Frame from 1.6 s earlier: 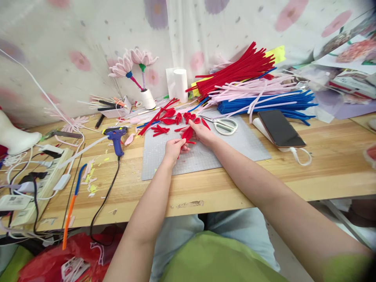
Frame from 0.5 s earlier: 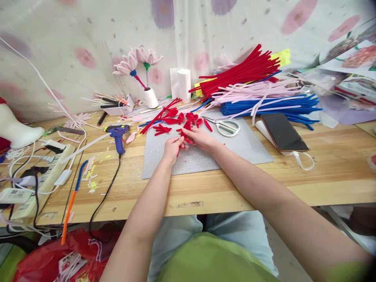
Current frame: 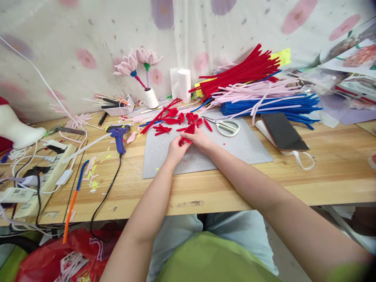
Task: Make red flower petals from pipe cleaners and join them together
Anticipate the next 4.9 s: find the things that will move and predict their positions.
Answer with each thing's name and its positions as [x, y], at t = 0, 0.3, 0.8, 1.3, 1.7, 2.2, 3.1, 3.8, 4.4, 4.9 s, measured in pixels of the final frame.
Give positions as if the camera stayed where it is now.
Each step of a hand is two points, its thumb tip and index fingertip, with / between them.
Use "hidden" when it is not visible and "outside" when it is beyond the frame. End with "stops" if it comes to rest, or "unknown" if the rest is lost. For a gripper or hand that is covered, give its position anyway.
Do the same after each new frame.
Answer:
red pipe cleaner petal: [189, 132] [190, 130] [191, 129] [191, 130] [190, 130] [189, 127] [192, 126] [187, 127] [180, 127] [176, 127]
left hand: [191, 142]/[188, 142] [187, 139]/[187, 139] [182, 135]/[185, 136] [183, 136]/[185, 141] [184, 137]/[186, 139] [183, 133]/[184, 138] [186, 135]/[177, 130] [190, 136]/[190, 136] [182, 133]/[184, 135] [180, 134]/[179, 135]
right hand: [179, 134]/[184, 136] [180, 132]/[187, 135] [181, 128]/[184, 133] [180, 133]/[185, 134] [181, 132]/[183, 132] [182, 131]/[184, 132] [184, 131]/[186, 126] [182, 131]/[179, 128] [183, 136]/[183, 136] [181, 134]/[185, 137]

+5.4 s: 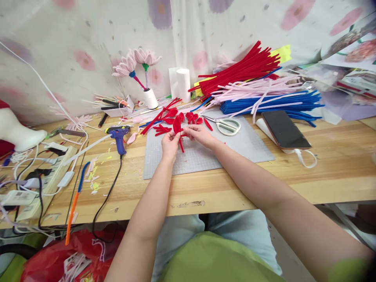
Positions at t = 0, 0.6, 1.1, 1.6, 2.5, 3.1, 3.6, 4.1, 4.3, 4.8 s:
red pipe cleaner petal: [177, 126] [186, 127] [185, 126] [189, 129] [189, 127] [186, 128] [176, 128] [176, 128] [175, 129] [184, 127]
left hand: [181, 132]/[178, 134] [190, 140]/[179, 132] [184, 137]/[182, 137] [182, 137]/[183, 137] [181, 134]/[181, 133] [187, 137]/[184, 137] [184, 136]/[181, 136] [184, 135]/[180, 138] [185, 136]/[182, 138] [192, 140]/[189, 139]
right hand: [183, 128]/[185, 135] [183, 131]/[188, 132] [182, 132]/[185, 132] [181, 134]/[184, 133] [182, 131]/[185, 131] [183, 134]/[184, 134] [181, 134]/[183, 138] [182, 137]/[185, 139] [182, 138]/[185, 139] [182, 135]/[184, 134]

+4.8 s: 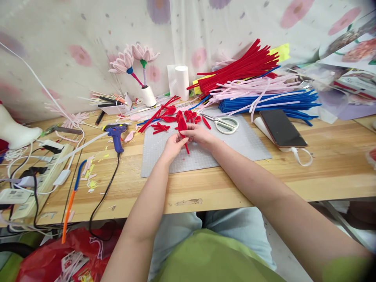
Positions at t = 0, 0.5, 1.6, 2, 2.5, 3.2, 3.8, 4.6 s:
red pipe cleaner petal: [182, 125] [187, 125] [187, 125] [191, 123] [191, 123] [190, 124] [187, 127] [187, 134]
left hand: [190, 139]/[187, 137] [182, 138]/[181, 131] [180, 135]/[182, 135] [182, 131]/[181, 129] [181, 130]/[180, 126] [187, 135]/[188, 135] [189, 137]/[190, 140] [190, 139]/[188, 143]
right hand: [180, 133]/[182, 132] [183, 130]/[186, 127] [180, 131]/[183, 129] [183, 127]/[187, 125] [183, 126]/[186, 125] [185, 131]/[188, 125] [185, 134]/[186, 128] [178, 131]/[184, 131]

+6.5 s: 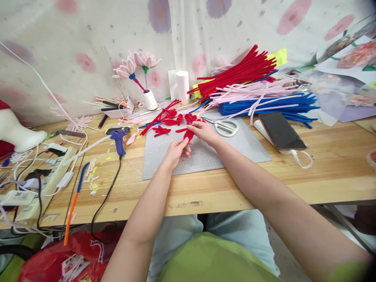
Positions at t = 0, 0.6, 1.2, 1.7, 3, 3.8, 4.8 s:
red pipe cleaner petal: [189, 135] [187, 139] [186, 134] [186, 133] [171, 139] [171, 138] [175, 139]
left hand: [191, 137]/[192, 143] [190, 141]/[193, 143] [187, 142]/[189, 144] [181, 136]/[180, 138] [177, 133]/[173, 137] [179, 134]/[173, 135] [171, 130]/[172, 134]
right hand: [186, 126]/[195, 131] [180, 133]/[189, 137] [188, 124]/[194, 131] [189, 123]/[194, 129] [179, 136]/[182, 142] [179, 139]/[181, 143] [181, 131]/[184, 146]

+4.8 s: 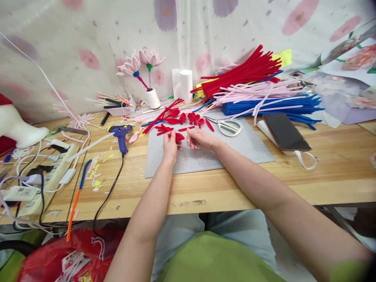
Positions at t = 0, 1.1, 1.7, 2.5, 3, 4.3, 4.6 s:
red pipe cleaner petal: [178, 138] [191, 137] [191, 136] [191, 135] [190, 133] [188, 130] [191, 134]
left hand: [174, 129]/[175, 133] [197, 143]/[198, 147] [196, 141]/[195, 147] [195, 142]/[198, 145] [194, 140]/[195, 144] [190, 138]/[191, 146] [196, 143]/[197, 148]
right hand: [185, 130]/[187, 145] [186, 131]/[189, 136] [186, 130]/[191, 137] [187, 132]/[191, 136] [188, 127]/[192, 134] [185, 131]/[193, 134] [186, 131]/[190, 136]

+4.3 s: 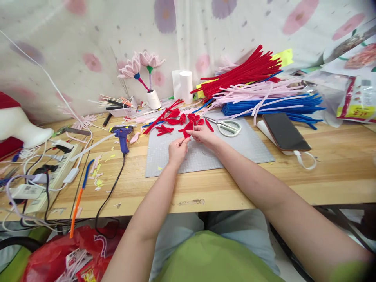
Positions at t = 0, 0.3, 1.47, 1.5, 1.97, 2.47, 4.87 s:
red pipe cleaner petal: [188, 131] [191, 135] [192, 132] [192, 132] [185, 129] [177, 128] [168, 112]
left hand: [189, 138]/[191, 146] [196, 143]/[196, 148] [193, 141]/[193, 142] [193, 141]/[193, 142] [188, 140]/[187, 140] [177, 137]/[174, 137] [166, 114]/[165, 113]
right hand: [185, 131]/[192, 134] [185, 132]/[190, 136] [185, 128]/[190, 134] [186, 127]/[189, 134] [209, 110]/[192, 122] [207, 112]/[195, 125] [198, 120]/[194, 130]

